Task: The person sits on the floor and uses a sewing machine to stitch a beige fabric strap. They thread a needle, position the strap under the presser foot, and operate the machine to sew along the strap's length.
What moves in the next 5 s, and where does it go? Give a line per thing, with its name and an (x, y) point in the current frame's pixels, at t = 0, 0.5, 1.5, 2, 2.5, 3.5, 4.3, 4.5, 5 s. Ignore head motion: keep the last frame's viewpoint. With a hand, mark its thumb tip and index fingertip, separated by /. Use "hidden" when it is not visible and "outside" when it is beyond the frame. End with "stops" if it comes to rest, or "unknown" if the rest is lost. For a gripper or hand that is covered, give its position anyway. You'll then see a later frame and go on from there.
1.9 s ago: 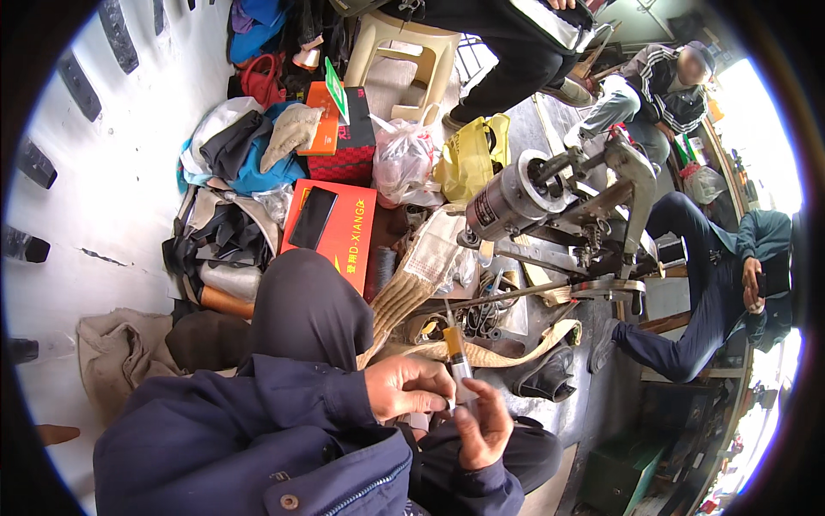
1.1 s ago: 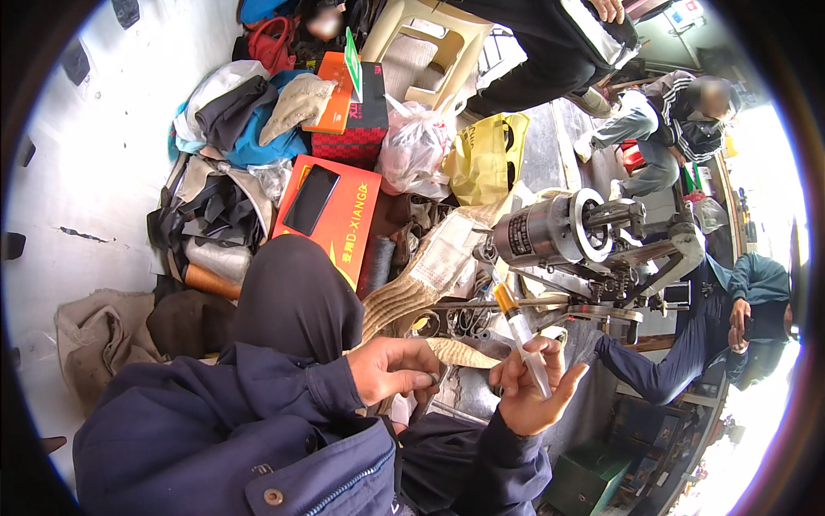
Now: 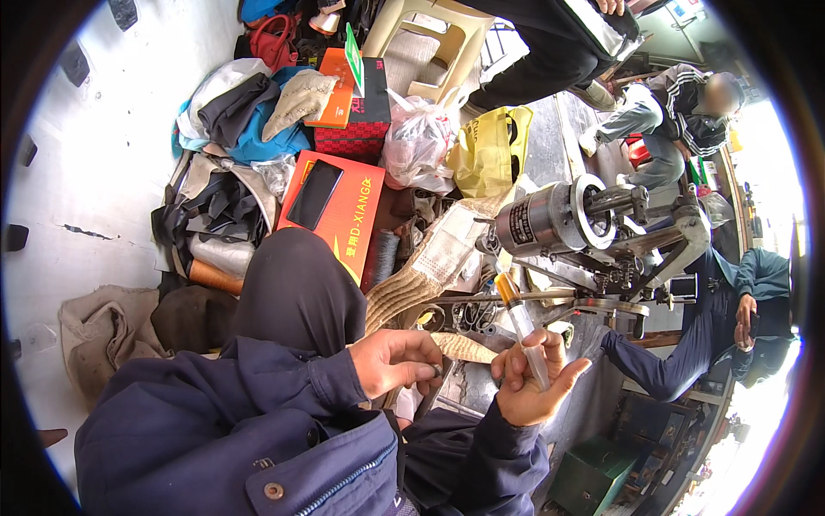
syringe with amber oil: (522, 322) (520, 319) (521, 321) (520, 327) (500, 370) hidden hidden hidden hidden
small metal bobbin shuttle: (438, 368) (439, 368) (440, 368) (439, 368) (433, 370) (402, 358) (447, 325) (463, 318) hidden
left hand: (431, 374)/(438, 368) (431, 374)/(438, 369) (432, 373)/(439, 369) (432, 373)/(441, 368) (424, 372)/(432, 366) (400, 357)/(398, 355) (443, 331)/(451, 312) (459, 333)/(473, 308) (475, 281)/(476, 280)
right hand: (596, 364)/(530, 343) (595, 364)/(525, 338) (594, 369)/(524, 343) (592, 371)/(523, 347) (512, 426)/(480, 399) (465, 334)/(463, 327) (504, 320)/(499, 312) (476, 330)/(471, 318) (509, 268)/(510, 262)

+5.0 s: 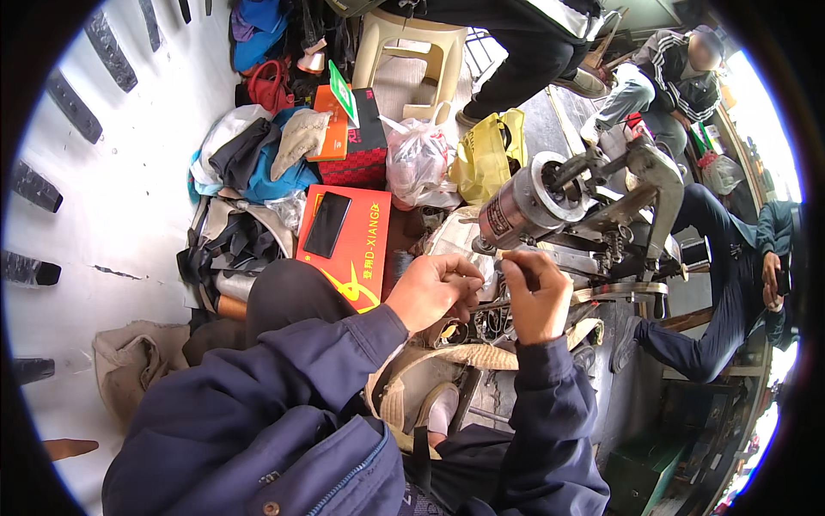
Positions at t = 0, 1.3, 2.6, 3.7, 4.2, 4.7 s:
right hand: (510, 266)/(511, 260) (493, 253)/(502, 243) (492, 256)/(504, 255) (484, 253)/(501, 253) (489, 253)/(503, 252) (491, 259)/(498, 255)

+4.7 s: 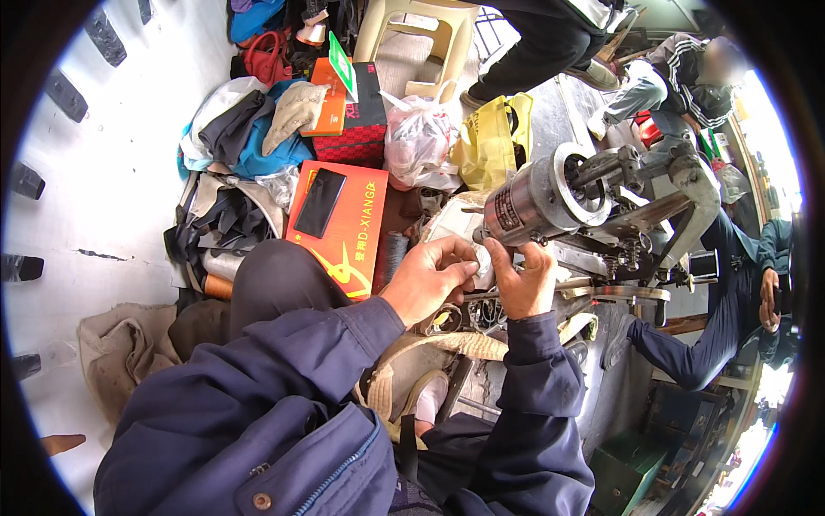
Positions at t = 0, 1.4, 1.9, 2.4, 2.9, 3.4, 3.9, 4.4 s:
beige fabric strap: (380, 381) (380, 381) (380, 381) (380, 381) (380, 381) (399, 320) (405, 327) (404, 330)
left hand: (475, 267)/(476, 265) (501, 262)/(505, 268) (504, 261)/(504, 267) (503, 261)/(505, 268) (435, 236)/(428, 249) (431, 215)/(441, 210) (455, 229)/(464, 215) (460, 221)/(465, 210)
right hand: (493, 250)/(500, 246) (514, 232)/(508, 213) (525, 240)/(524, 228) (536, 263)/(545, 240) (542, 329)/(551, 307) (532, 332)/(529, 336) (532, 331)/(528, 327) (550, 320)/(545, 311)

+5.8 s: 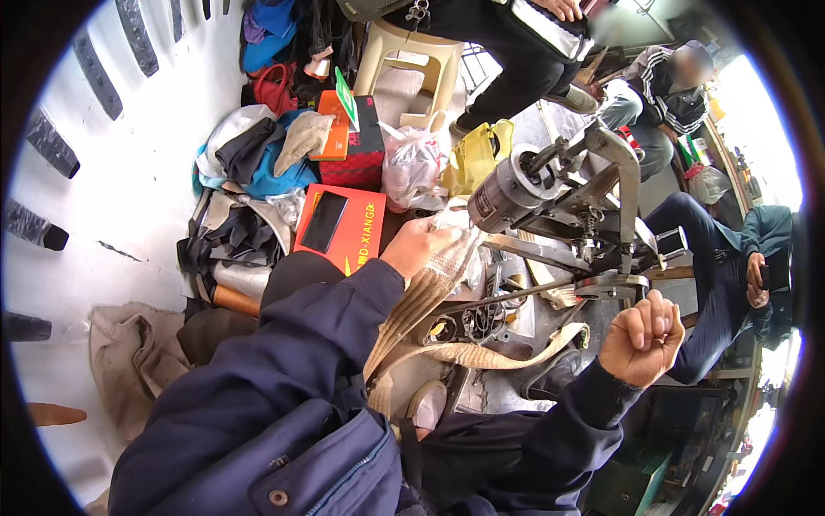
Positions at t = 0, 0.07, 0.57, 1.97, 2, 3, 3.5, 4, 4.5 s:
beige fabric strap: (409, 310) (408, 308) (416, 304) (423, 292) (423, 292) (412, 312) (412, 315) (414, 306) (405, 300)
right hand: (674, 302)/(661, 323) (680, 310)/(667, 332) (553, 291)/(555, 274) (604, 231)/(584, 236) (603, 231)/(582, 235) (580, 310)/(575, 303) (519, 262)/(529, 231) (538, 268)/(540, 253) (597, 297)/(605, 303)

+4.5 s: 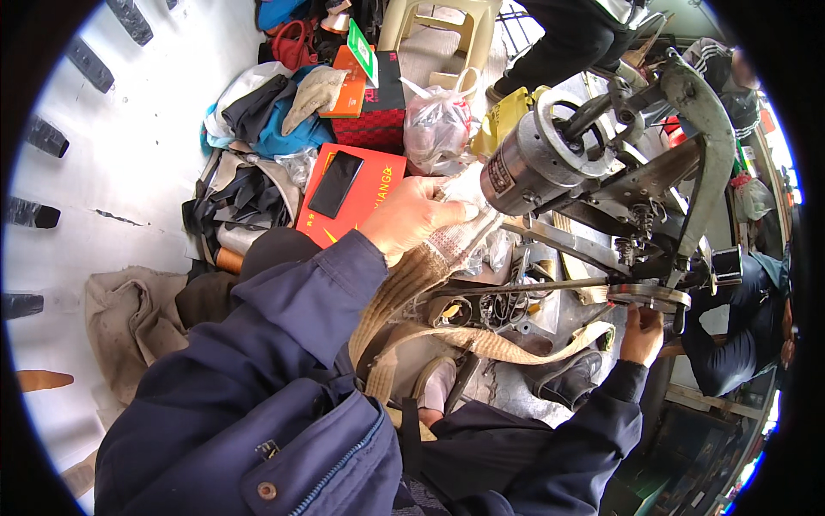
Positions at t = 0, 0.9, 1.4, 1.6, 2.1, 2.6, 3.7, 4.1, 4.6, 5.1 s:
beige fabric strap: (397, 286) (396, 289) (390, 288) (394, 286) (397, 281) (401, 282) (403, 280) (405, 282) (409, 280) (413, 282)
right hand: (631, 304)/(638, 313) (632, 259)/(628, 245) (675, 311)/(673, 310) (676, 311)/(672, 314) (610, 303)/(603, 315) (634, 308)/(629, 318) (632, 307)/(628, 316) (661, 310)/(654, 316) (654, 310)/(649, 315) (646, 310)/(642, 314)

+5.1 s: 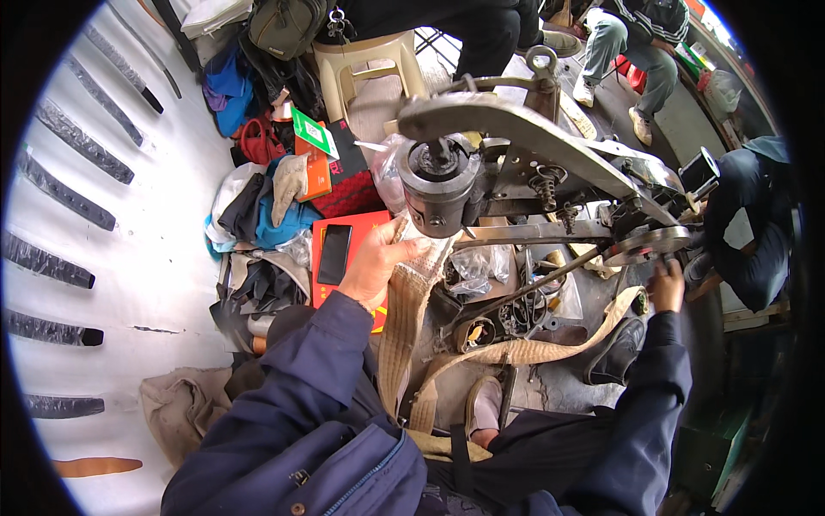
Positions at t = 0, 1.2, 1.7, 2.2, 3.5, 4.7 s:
beige fabric strap: (404, 320) (411, 330) (413, 337) (415, 322) (414, 314) (415, 313)
left hand: (426, 240)/(435, 226) (412, 233)/(422, 221) (412, 227)/(422, 219) (416, 230)/(426, 216) (421, 240)/(431, 231) (421, 232)/(432, 215)
right hand: (657, 258)/(655, 265) (627, 262)/(621, 265) (620, 260)/(614, 261) (621, 262)/(618, 262) (674, 248)/(672, 251) (644, 258)/(647, 261)

